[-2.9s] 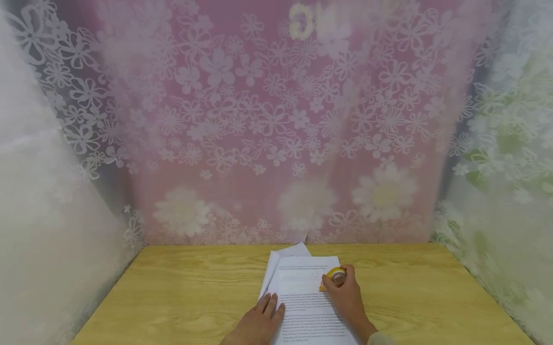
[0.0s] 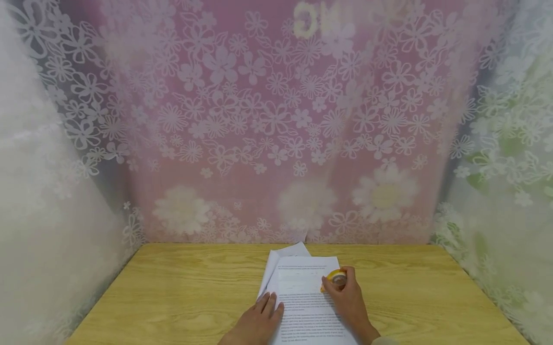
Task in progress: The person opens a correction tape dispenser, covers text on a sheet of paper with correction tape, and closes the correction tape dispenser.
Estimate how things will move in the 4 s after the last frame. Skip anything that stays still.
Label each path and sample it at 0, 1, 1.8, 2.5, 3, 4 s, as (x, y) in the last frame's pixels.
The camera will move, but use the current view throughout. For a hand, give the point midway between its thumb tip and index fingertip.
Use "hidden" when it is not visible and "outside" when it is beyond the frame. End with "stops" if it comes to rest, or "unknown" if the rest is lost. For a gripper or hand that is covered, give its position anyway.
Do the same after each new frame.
yellow correction tape dispenser: (336, 279) (348, 277) (340, 278) stops
right hand: (336, 272) (346, 269) stops

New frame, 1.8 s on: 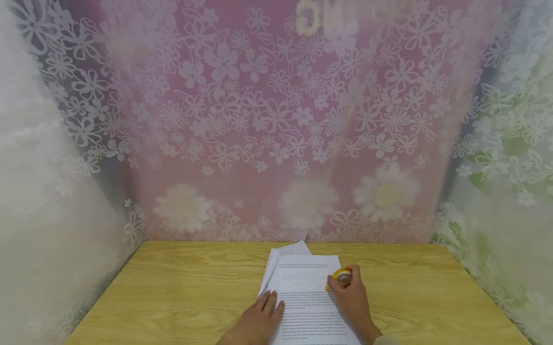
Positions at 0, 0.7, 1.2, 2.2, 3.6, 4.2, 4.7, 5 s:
yellow correction tape dispenser: (341, 277) (342, 276) (348, 277) (344, 276) (347, 277) (347, 276) (355, 277) (353, 278)
right hand: (341, 271) (342, 272) (350, 270) (346, 271) (347, 271) (347, 272) (357, 269) (357, 269)

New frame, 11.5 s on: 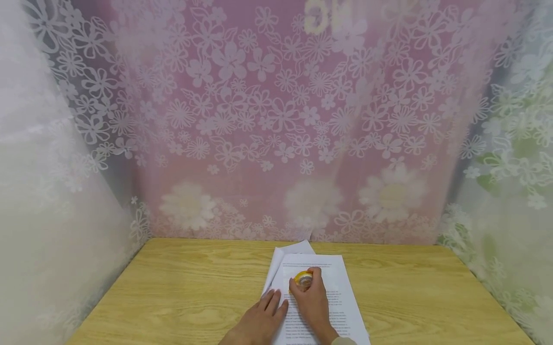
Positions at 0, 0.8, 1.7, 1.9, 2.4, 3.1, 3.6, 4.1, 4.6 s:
right hand: (304, 274) (306, 274) (315, 269) (318, 264) (319, 264) (316, 267) (315, 269) (318, 270) (320, 270)

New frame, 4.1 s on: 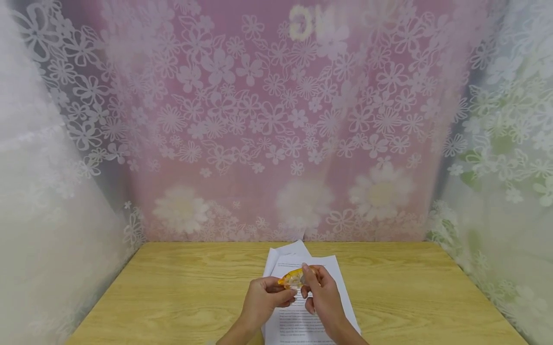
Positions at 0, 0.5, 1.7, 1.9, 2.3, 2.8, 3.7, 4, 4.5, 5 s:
yellow correction tape dispenser: (295, 278) (297, 278) (298, 296) (306, 285) (330, 260) (367, 256) (369, 269) (367, 270) (366, 270) (368, 274)
left hand: (299, 288) (293, 288) (289, 290) (284, 279) (275, 259) (255, 254) (252, 271) stops
right hand: (308, 267) (310, 267) (304, 288) (315, 276) (337, 259) (367, 254) (371, 270) (369, 272) (367, 269) (345, 275)

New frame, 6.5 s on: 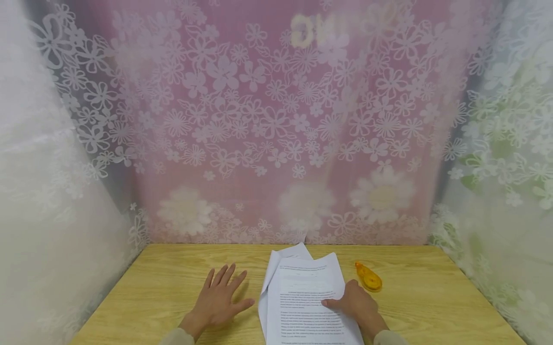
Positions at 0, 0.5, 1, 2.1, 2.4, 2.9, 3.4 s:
stapled printed paper sheets: (308, 305) (308, 305) (308, 305) (309, 297) (310, 289) (313, 286) (313, 286)
left hand: (256, 284) (254, 287) (253, 289) (256, 305) (260, 320) unknown
right hand: (341, 298) (340, 297) (339, 295) (337, 274) (339, 268) (343, 264) (345, 264)

